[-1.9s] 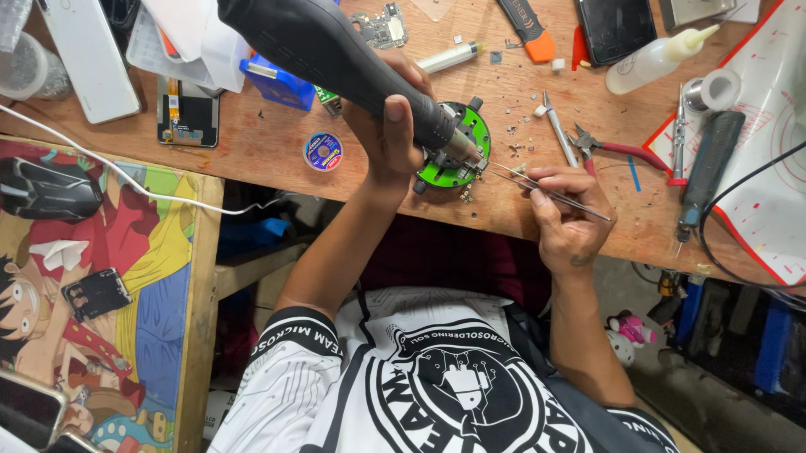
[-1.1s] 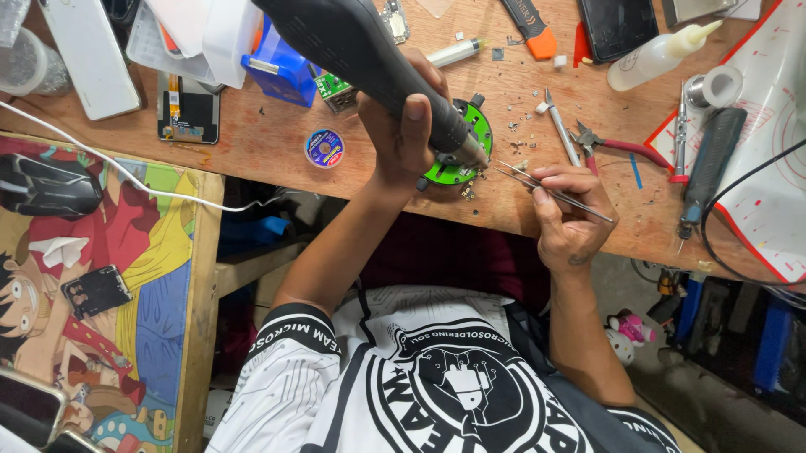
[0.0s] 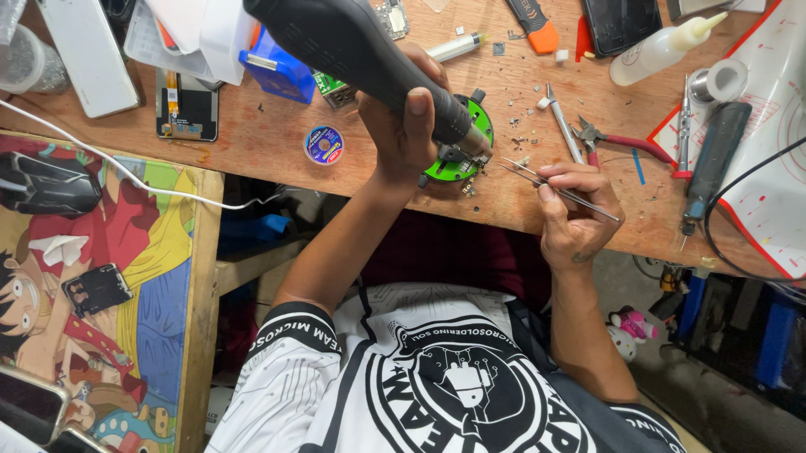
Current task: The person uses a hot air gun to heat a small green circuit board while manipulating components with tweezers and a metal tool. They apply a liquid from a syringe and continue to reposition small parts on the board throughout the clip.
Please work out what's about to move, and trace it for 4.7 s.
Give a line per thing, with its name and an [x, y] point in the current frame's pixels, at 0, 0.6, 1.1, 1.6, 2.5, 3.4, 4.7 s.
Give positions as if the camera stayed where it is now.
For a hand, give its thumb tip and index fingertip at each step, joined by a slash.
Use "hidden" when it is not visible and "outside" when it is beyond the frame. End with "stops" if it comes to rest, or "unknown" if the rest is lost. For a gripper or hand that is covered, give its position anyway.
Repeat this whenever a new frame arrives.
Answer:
black hot air gun: [363, 60] [354, 61] [358, 62] [358, 63] [354, 59] [349, 67] [345, 104]
metal tweezers: [560, 190] [559, 189] [559, 182] [558, 180] [573, 167] [555, 164] [544, 171]
left hand: [424, 96]/[439, 77] [416, 91]/[427, 73] [420, 95]/[434, 79] [419, 96]/[429, 77] [412, 95]/[425, 73] [405, 96]/[421, 72] [412, 115]/[398, 88]
right hand: [547, 185]/[559, 181] [544, 185]/[555, 178] [544, 176]/[556, 172] [542, 174]/[556, 170] [559, 159]/[579, 158] [532, 163]/[549, 151] [541, 168]/[559, 165]

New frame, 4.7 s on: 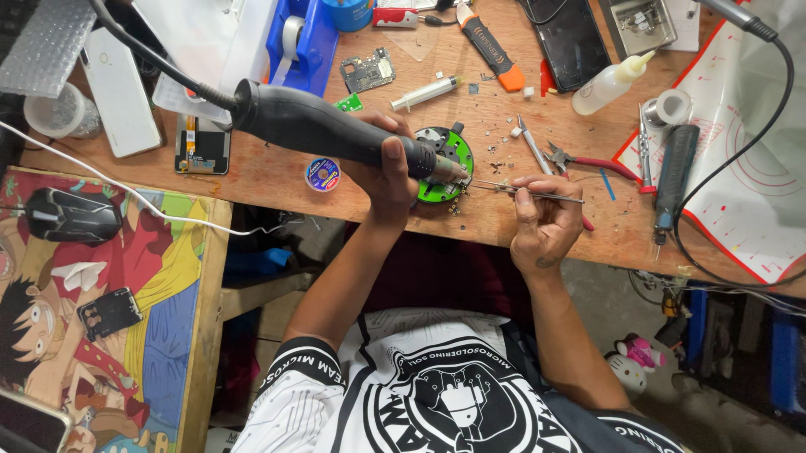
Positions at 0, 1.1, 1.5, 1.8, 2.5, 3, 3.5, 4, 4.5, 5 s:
black hot air gun: [340, 136] [344, 143] [337, 134] [349, 113] [353, 113] [354, 110] [349, 111] [350, 108] stops
left hand: [399, 142]/[387, 122] [403, 146]/[385, 130] [405, 137]/[385, 124] [417, 122]/[408, 121] [423, 121]/[415, 122] stops

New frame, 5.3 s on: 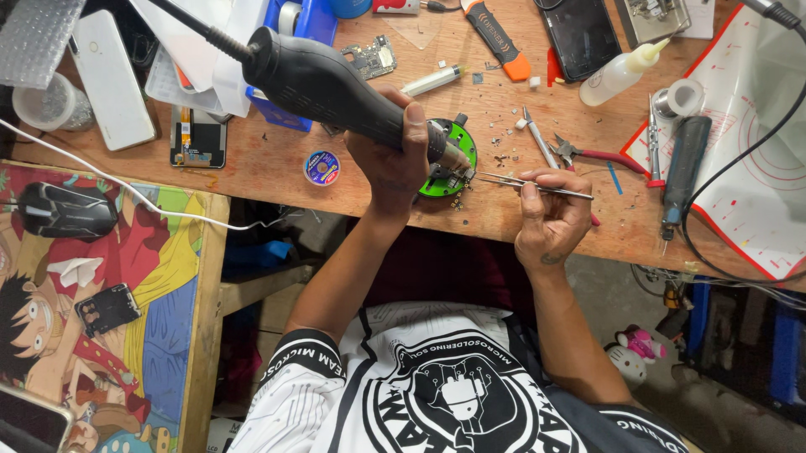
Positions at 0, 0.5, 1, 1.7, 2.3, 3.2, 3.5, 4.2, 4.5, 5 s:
metal tweezers: [535, 187] [537, 187] [536, 187] [537, 187] [535, 187] [546, 172] [543, 142] [526, 128] [523, 127] [539, 122]
right hand: [529, 184]/[547, 181] [530, 185]/[548, 181] [529, 184]/[548, 181] [530, 183]/[549, 180] [529, 185]/[546, 180] [546, 172]/[563, 158] [546, 146]/[562, 124] [528, 129]/[535, 103] [523, 127]/[526, 100] [535, 123]/[544, 106]

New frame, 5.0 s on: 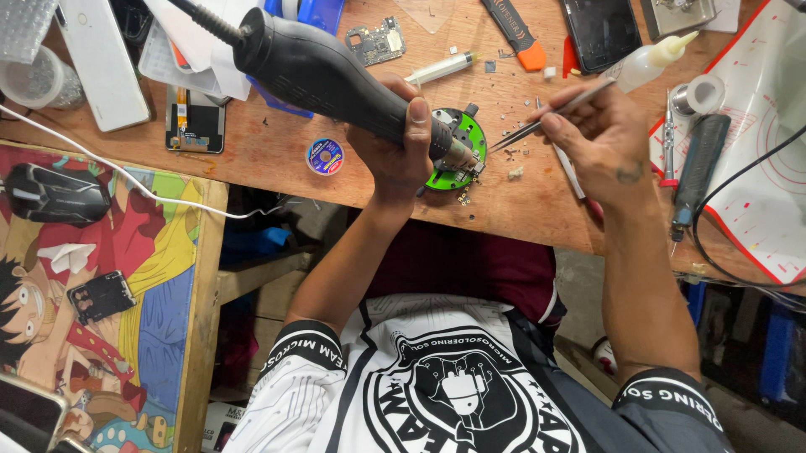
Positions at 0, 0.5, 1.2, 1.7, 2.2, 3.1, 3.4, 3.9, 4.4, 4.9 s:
metal tweezers: [552, 116] [538, 197] [562, 192] [552, 183] stops
silver-handled craft knife: [564, 161] [564, 161] [564, 161] [564, 161] [554, 143] [558, 208] [537, 220] [528, 216] [523, 216] [519, 215]
right hand: [546, 116]/[555, 98] [534, 201]/[552, 196] [551, 190]/[567, 187] [550, 194]/[562, 195] [559, 163]/[573, 160] [552, 221]/[557, 197] [524, 220]/[537, 213] [526, 216]/[533, 214] [520, 216]/[530, 212] [519, 216]/[527, 211]

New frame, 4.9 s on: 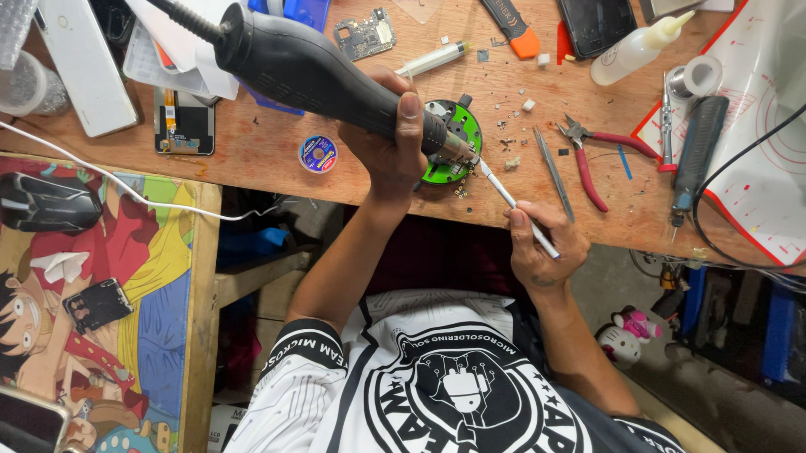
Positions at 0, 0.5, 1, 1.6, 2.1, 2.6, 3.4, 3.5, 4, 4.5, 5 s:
silver-handled craft knife: [518, 208] [515, 209] [517, 208] [516, 209] [513, 211] [499, 217] stops
right hand: [517, 207]/[526, 202] [513, 208]/[522, 203] [515, 208]/[524, 203] [516, 208]/[524, 204] [511, 211]/[520, 207] [489, 218]/[499, 215] [495, 215]/[504, 213] stops

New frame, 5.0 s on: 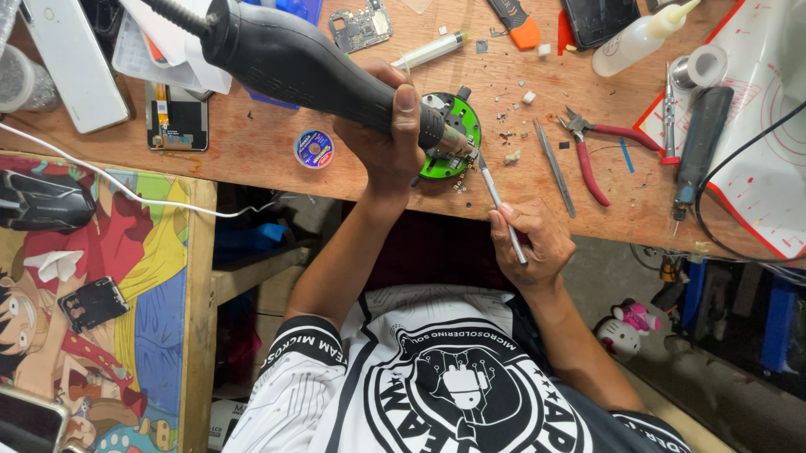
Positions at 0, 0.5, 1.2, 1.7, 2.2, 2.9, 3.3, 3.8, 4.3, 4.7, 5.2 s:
black hot air gun: [326, 72] [325, 73] [326, 72] [329, 74] [327, 75] [327, 74] [327, 75] [327, 74] [325, 76] [339, 65] [352, 52]
silver-handled craft knife: [501, 208] [502, 207] [500, 208] [500, 208] [497, 208] [502, 207] [501, 207] [504, 207] [546, 165] [568, 117] [573, 111]
left hand: [409, 89]/[405, 87] [409, 89]/[405, 87] [411, 87]/[409, 91] [413, 92]/[408, 93] [412, 91]/[408, 90] [411, 91]/[405, 87] [411, 90]/[407, 90] [411, 89]/[407, 88] [413, 88]/[407, 88] [423, 77]/[419, 90] [433, 73]/[427, 90]
right hand: [492, 208]/[503, 208] [495, 209]/[505, 208] [491, 210]/[502, 209] [490, 210]/[500, 209] [488, 211]/[499, 210] [495, 207]/[505, 209] [495, 206]/[505, 208] [500, 205]/[510, 209] [535, 173]/[545, 159] [554, 145]/[562, 118] [570, 131]/[568, 120]

